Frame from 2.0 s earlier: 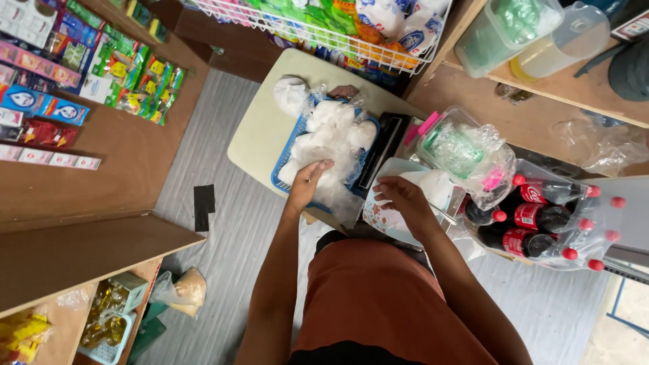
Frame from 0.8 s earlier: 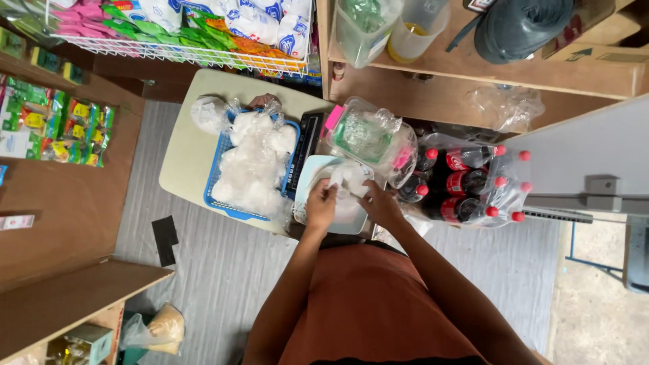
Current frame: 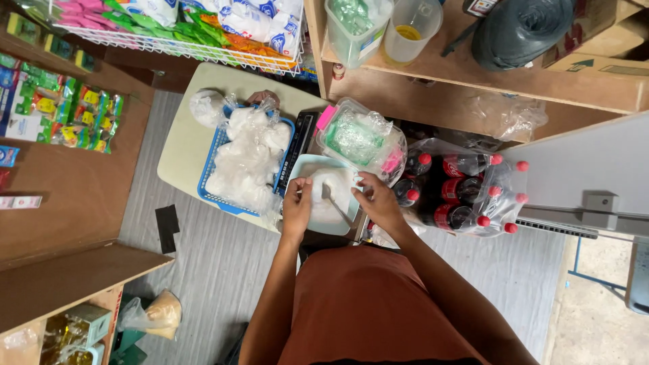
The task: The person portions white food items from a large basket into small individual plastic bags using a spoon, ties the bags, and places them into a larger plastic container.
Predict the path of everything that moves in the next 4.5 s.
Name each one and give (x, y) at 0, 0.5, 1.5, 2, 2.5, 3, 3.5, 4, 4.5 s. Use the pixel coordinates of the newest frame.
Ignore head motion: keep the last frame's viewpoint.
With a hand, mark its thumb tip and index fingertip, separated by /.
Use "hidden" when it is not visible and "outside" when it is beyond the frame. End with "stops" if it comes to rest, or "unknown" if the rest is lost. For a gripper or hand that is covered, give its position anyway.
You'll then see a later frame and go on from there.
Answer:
small clear plastic bag: (367, 134) (372, 139) (369, 146) (358, 160) (362, 183) (406, 199) (411, 193) (404, 183) (382, 173)
left hand: (308, 181)/(312, 185) (342, 138)/(343, 130) (344, 137)/(346, 122) (337, 159)/(336, 150) (334, 180)/(326, 173) (317, 153)/(310, 152) (333, 126)/(332, 120) (342, 146)/(339, 137) (353, 157)/(352, 148)
right hand: (354, 189)/(358, 178) (389, 161)/(390, 154) (392, 165)/(392, 159) (367, 182)/(380, 149) (396, 173)/(391, 170) (428, 170)/(419, 170) (442, 167)/(430, 170) (427, 167)/(426, 164) (414, 166)/(412, 163)

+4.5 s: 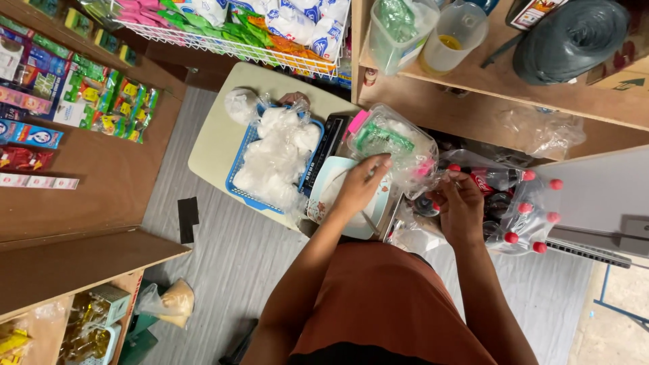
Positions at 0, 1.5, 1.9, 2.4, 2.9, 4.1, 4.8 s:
small clear plastic bag: (414, 182) (406, 181) (392, 173) (392, 159) (401, 166) (398, 169) (393, 162)
left hand: (387, 164)/(386, 156) (378, 192)/(358, 187) (356, 166)/(351, 156) (348, 145)/(349, 132) (362, 157)/(368, 157) (402, 170)/(394, 166) (383, 167)/(380, 156)
right hand: (449, 179)/(448, 175) (445, 176)/(440, 176) (443, 180)/(446, 165) (447, 156)/(439, 152) (457, 151)/(448, 149) (394, 184)/(399, 173) (404, 170)/(396, 172)

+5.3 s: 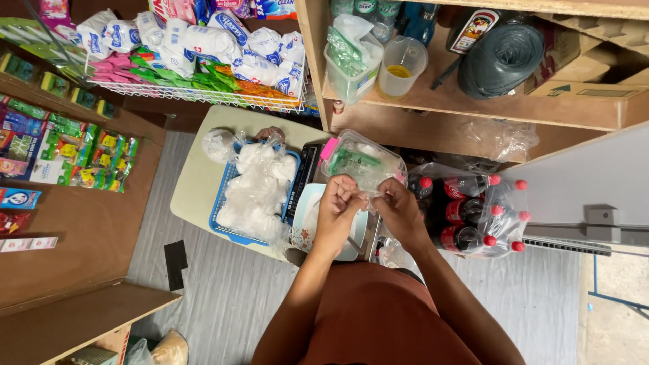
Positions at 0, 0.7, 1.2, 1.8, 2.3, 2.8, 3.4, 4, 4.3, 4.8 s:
small clear plastic bag: (368, 190) (369, 183) (365, 182) (368, 184) (356, 185) (360, 189) (354, 182) (354, 181) (359, 191) (365, 188)
left hand: (363, 200)/(354, 185) (363, 203)/(368, 200) (347, 192)/(350, 189) (353, 196)/(348, 183) (348, 191)/(340, 180) (360, 197)/(353, 186) (344, 190)/(339, 176) (348, 193)/(342, 182) (350, 192)/(350, 184) (364, 207)/(363, 201)
right hand: (372, 199)/(379, 201) (375, 191)/(381, 185) (385, 191)/(389, 167) (387, 186)/(396, 176) (363, 198)/(367, 186) (362, 197)/(367, 186) (371, 187)/(369, 181) (365, 190)/(368, 174) (370, 187)/(363, 180) (372, 193)/(375, 188)

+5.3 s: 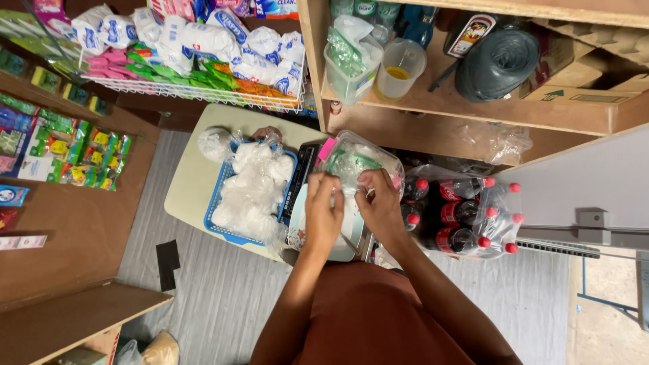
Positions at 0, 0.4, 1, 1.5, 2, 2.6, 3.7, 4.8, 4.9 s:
small clear plastic bag: (350, 182) (325, 193) (301, 207) (295, 220) (313, 245) (314, 240) (305, 237) (315, 230) (307, 229)
metal spoon: (348, 241) (348, 241) (348, 241) (348, 241) (347, 231) (346, 213) (375, 214) (339, 249) (348, 237)
left hand: (338, 191)/(337, 184) (317, 203)/(314, 186) (276, 195)/(309, 191) (285, 208)/(288, 198) (320, 232)/(318, 226) (312, 220)/(313, 220) (284, 220)/(298, 222) (296, 219)/(305, 211) (290, 220)/(299, 212)
right hand: (358, 191)/(360, 179) (338, 188)/(340, 180) (316, 209)/(317, 200) (360, 229)/(367, 219) (347, 234)/(348, 228) (355, 213)/(353, 208) (399, 208)/(393, 209) (360, 248)/(357, 243) (375, 239)/(373, 235)

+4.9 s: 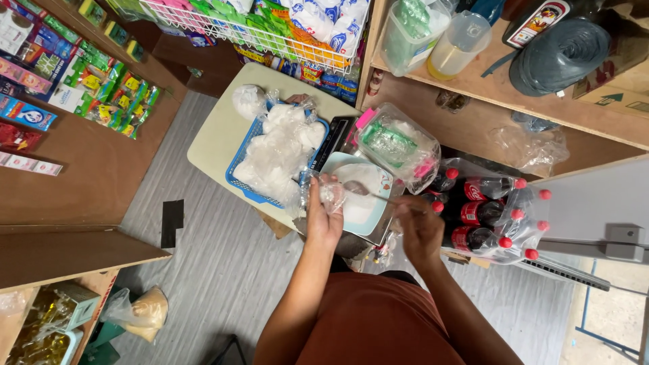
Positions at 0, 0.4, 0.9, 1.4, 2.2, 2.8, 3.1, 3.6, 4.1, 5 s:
small clear plastic bag: (328, 194) (320, 193) (318, 197) (327, 196) (335, 192) (335, 194) (331, 194) (323, 197) (332, 193) (350, 191)
metal spoon: (375, 196) (375, 187) (372, 193) (388, 190) (386, 196) (384, 193) (382, 187) (377, 193) (394, 191) (367, 199)
left hand: (312, 180)/(322, 176) (303, 180)/(311, 175) (299, 185)/(307, 180) (310, 183)/(316, 177) (322, 180)/(327, 173) (323, 181)/(327, 175) (316, 182)/(321, 176) (307, 186)/(311, 179) (317, 181)/(321, 175) (340, 180)/(342, 170)
right hand: (398, 208)/(396, 204) (389, 187)/(387, 183) (383, 190)/(378, 189) (413, 190)/(407, 194) (414, 194)/(406, 194) (410, 205)/(404, 202) (397, 187)/(396, 184) (384, 191)/(381, 190) (420, 192)/(414, 192) (380, 210)/(378, 203)

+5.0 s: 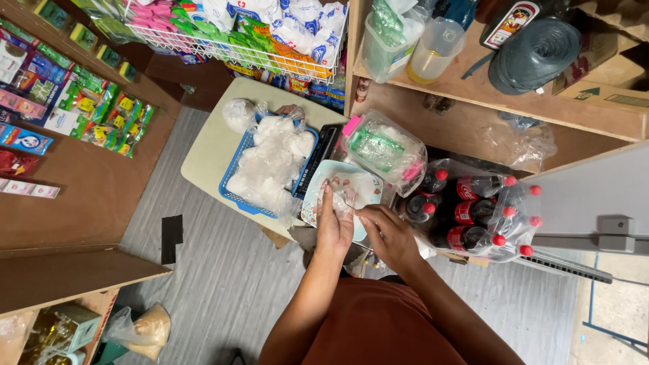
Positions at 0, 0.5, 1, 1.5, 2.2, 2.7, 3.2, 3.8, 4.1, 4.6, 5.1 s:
small clear plastic bag: (339, 199) (325, 199) (322, 202) (322, 203) (331, 198) (341, 200) (332, 199) (324, 203) (320, 204) (328, 205) (335, 209)
metal spoon: (353, 207) (382, 192) (367, 193) (371, 197) (393, 195) (375, 198) (380, 197) (367, 198) (359, 191) (376, 203) hidden
left hand: (327, 189)/(330, 178) (310, 189)/(315, 181) (307, 192)/(312, 185) (306, 193)/(311, 184) (315, 187)/(322, 180) (327, 190)/(331, 179) (317, 190)/(323, 180) (308, 194)/(315, 186) (304, 195)/(310, 186) (312, 196)/(319, 187) (314, 206)/(331, 197)
right hand: (367, 217)/(364, 210) (403, 197)/(399, 192) (373, 195)/(369, 191) (385, 195)/(379, 195) (425, 194)/(417, 193) (392, 197)/(386, 196) (408, 207)/(403, 204) (368, 198)/(366, 196) (367, 194)/(367, 190) (374, 208)/(387, 193) (348, 205)/(349, 201)

